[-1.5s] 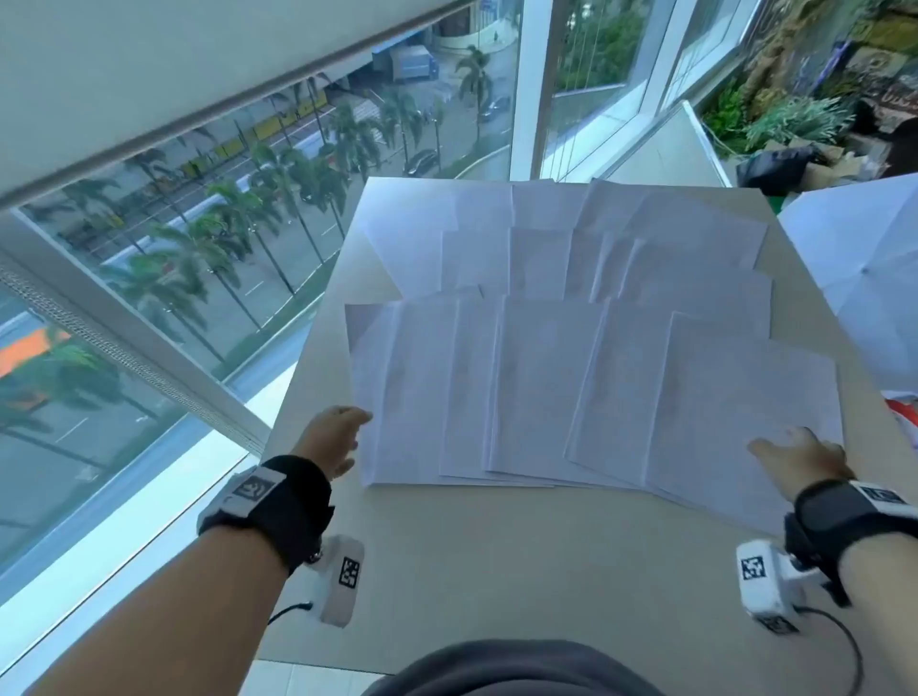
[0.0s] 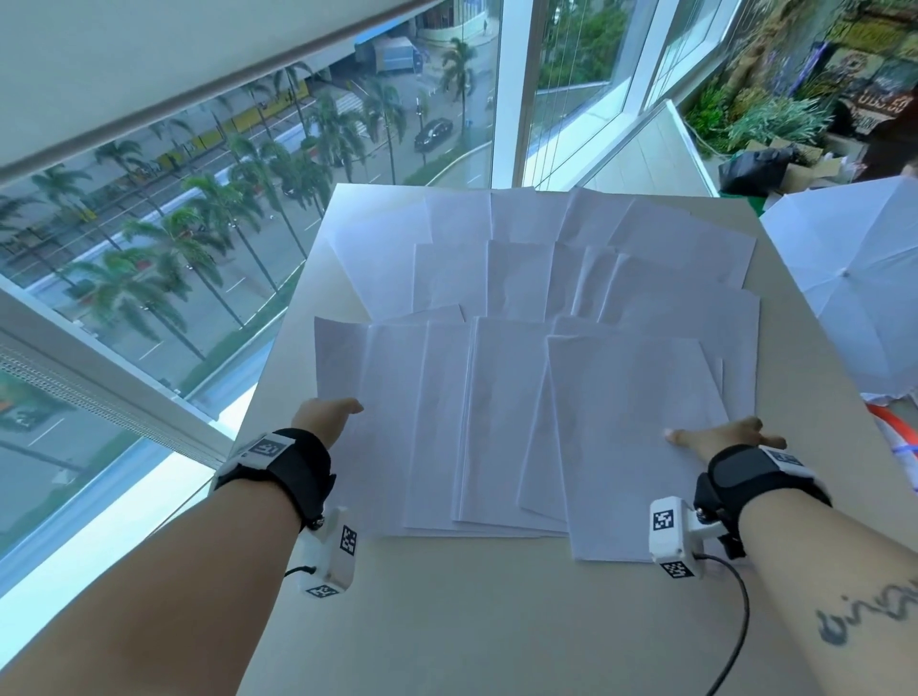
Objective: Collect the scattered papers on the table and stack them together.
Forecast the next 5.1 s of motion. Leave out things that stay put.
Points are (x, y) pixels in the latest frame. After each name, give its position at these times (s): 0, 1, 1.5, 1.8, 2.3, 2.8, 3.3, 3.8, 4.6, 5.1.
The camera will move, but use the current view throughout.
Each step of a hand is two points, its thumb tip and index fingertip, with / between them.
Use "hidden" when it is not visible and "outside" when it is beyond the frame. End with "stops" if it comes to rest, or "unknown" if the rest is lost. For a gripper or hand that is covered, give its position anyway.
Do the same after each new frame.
stack of white paper sheets: (538, 402) (502, 407) (490, 415) (490, 418) (494, 416) (490, 409) (477, 414) (460, 422) (421, 478) (409, 480)
left hand: (369, 405)/(341, 411) (360, 413)/(335, 407) (364, 413)/(336, 407) (368, 414)/(346, 412) (347, 438)/(345, 421) (343, 438)/(344, 419) (335, 449)/(337, 425) (330, 469)/(330, 434) (331, 471)/(328, 452) (333, 468)/(331, 449)
right hand: (669, 441)/(747, 436) (596, 417)/(642, 381) (550, 429)/(593, 377) (606, 386)/(647, 358) (636, 362)/(692, 337) (606, 349)/(649, 310) (584, 347)/(623, 307) (543, 380)/(566, 389) (482, 410)/(480, 395) (501, 432)/(502, 394)

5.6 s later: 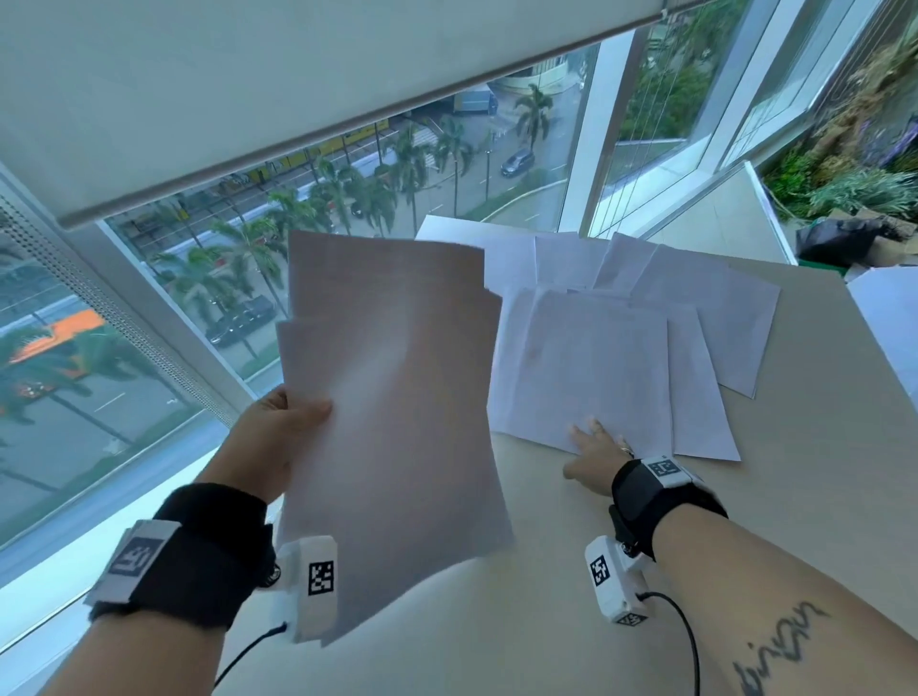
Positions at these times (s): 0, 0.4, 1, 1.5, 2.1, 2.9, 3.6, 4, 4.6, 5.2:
stack of white paper sheets: (394, 423) (501, 371) (570, 376) (571, 397) (551, 396) (529, 370) (581, 321) (579, 335) (531, 336) (495, 350)
left hand: (329, 406)/(338, 395) (446, 354)/(455, 335) (508, 334)/(497, 318) (462, 348)/(459, 351) (485, 356)/(487, 351) (484, 353)/(478, 332) (519, 292)/(514, 276) (453, 305)/(422, 308) (445, 299)/(408, 306) (403, 336)/(391, 328)
right hand: (573, 474)/(568, 434) (582, 375)/(559, 364) (638, 349)/(645, 339) (693, 367)/(713, 382) (613, 350)/(630, 356) (581, 331)/(601, 343) (636, 287)/(649, 285) (678, 307)/(718, 318) (578, 315)/(624, 288) (596, 311)/(629, 312)

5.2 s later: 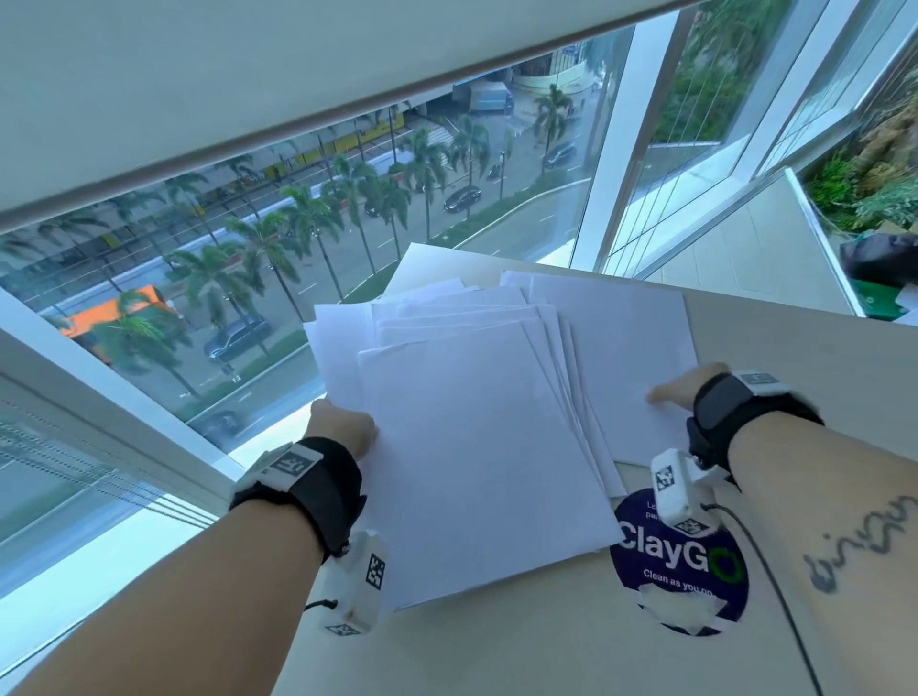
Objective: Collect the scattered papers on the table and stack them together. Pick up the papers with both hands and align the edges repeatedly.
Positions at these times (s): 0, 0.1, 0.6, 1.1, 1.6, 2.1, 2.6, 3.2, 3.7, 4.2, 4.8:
stack of white paper sheets: (495, 431) (495, 437) (460, 451) (440, 537) (431, 655) outside outside (422, 680) (433, 665) (428, 522) (395, 458)
left hand: (363, 426)/(349, 410) (373, 426)/(355, 407) (382, 470)/(365, 433) (327, 587)/(326, 525) outside/(295, 649) outside outside outside/(303, 685) outside/(326, 682) outside/(251, 649) outside/(152, 662)
right hand: (638, 394)/(683, 393) (646, 402)/(696, 404) (542, 433)/(609, 391) (597, 495)/(610, 495) (617, 641)/(629, 616) outside (622, 694)/(615, 658) (596, 649)/(564, 636) (533, 680)/(551, 568) (575, 591)/(557, 565) outside

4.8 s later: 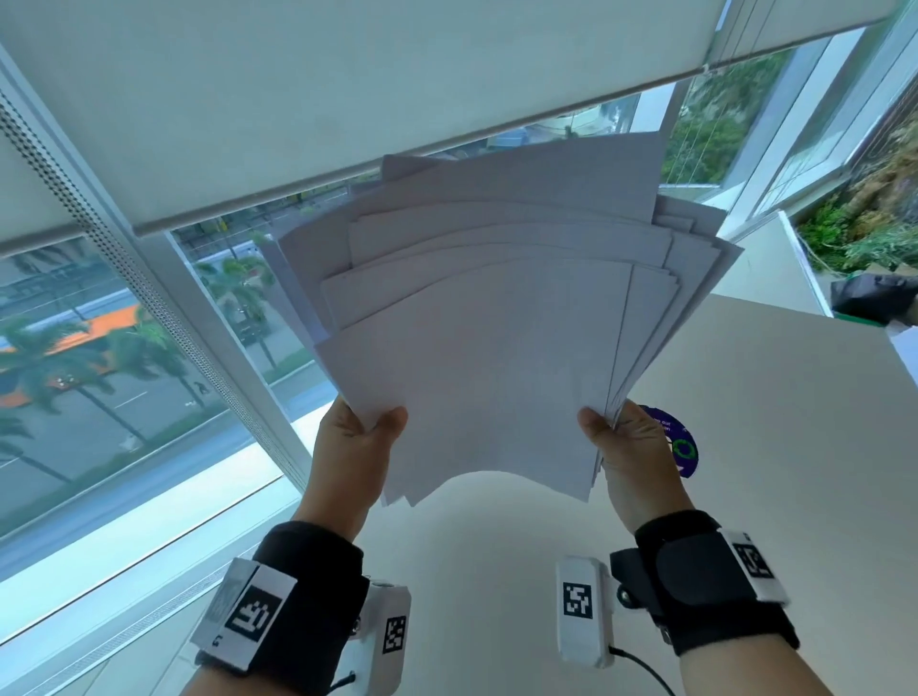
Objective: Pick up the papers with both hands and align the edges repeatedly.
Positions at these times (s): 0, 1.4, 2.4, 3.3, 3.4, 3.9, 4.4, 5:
stack of white paper sheets: (495, 330) (508, 397) (517, 391) (513, 347) (510, 345) (489, 407) (487, 402) (492, 418)
left hand: (399, 409)/(404, 382) (416, 400)/(412, 373) (450, 368)/(457, 347) (387, 374)/(393, 366) (389, 380)/(395, 370) (402, 416)/(392, 402) (399, 422)/(394, 403) (389, 415)/(385, 402)
right hand: (570, 398)/(567, 397) (587, 387)/(609, 364) (550, 320)/(552, 327) (618, 369)/(626, 353) (597, 373)/(606, 370) (567, 411)/(581, 393) (571, 409)/(583, 383) (602, 399)/(609, 388)

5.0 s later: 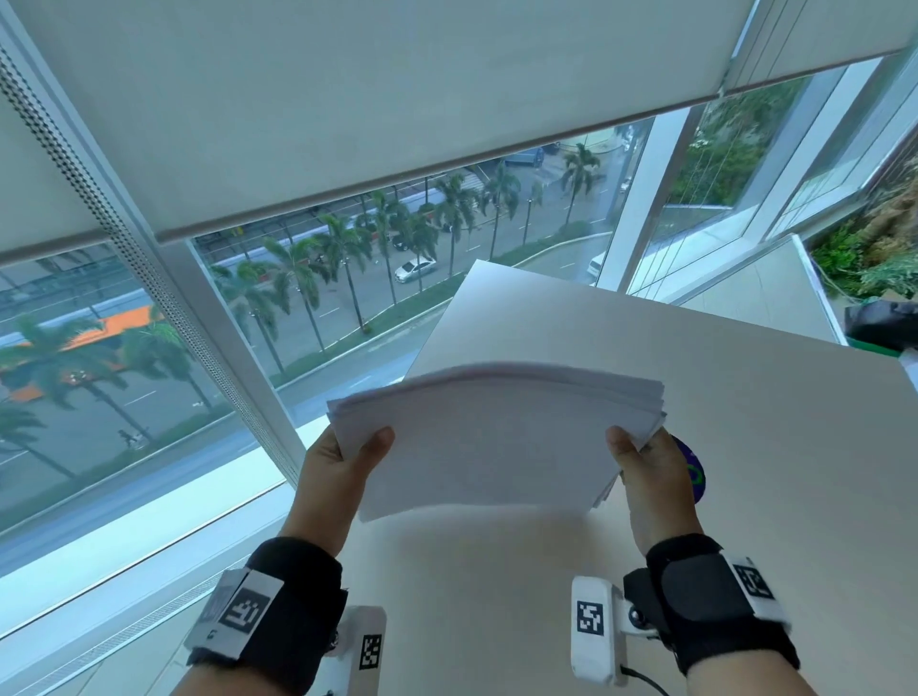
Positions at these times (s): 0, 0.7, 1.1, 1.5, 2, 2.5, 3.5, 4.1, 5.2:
stack of white paper sheets: (495, 438) (500, 426) (494, 445) (499, 428) (508, 444) (508, 446) (522, 430) (526, 434) (520, 445)
left hand: (393, 431)/(389, 417) (411, 442)/(402, 421) (402, 454)/(395, 426) (418, 437)/(405, 421) (417, 438)/(409, 414) (422, 467)/(414, 439) (432, 416)/(419, 404) (408, 384)/(410, 376) (430, 437)/(429, 411)
right hand: (606, 423)/(613, 412) (598, 445)/(600, 447) (607, 434)/(608, 435) (606, 438)/(598, 427) (616, 442)/(615, 426) (592, 474)/(599, 454) (640, 406)/(644, 398) (628, 418)/(636, 403) (587, 460)/(592, 368)

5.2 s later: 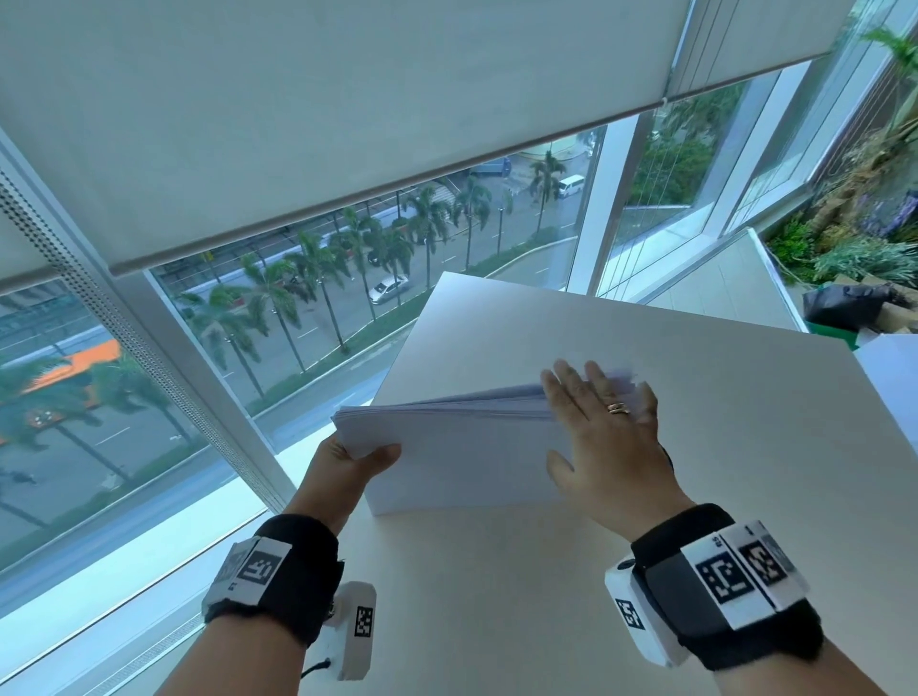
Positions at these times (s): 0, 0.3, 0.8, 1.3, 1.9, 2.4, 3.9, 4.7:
left hand: (400, 452)/(398, 426) (400, 454)/(397, 427) (397, 453)/(397, 424) (400, 451)/(397, 426) (399, 454)/(399, 429) (401, 451)/(397, 424) (396, 426)/(393, 421) (392, 425)/(386, 418)
right hand: (551, 461)/(549, 371) (562, 469)/(560, 371) (569, 434)/(558, 349) (425, 475)/(402, 381) (443, 421)/(412, 343) (615, 414)/(626, 419) (633, 424)/(621, 420) (587, 423)/(592, 408)

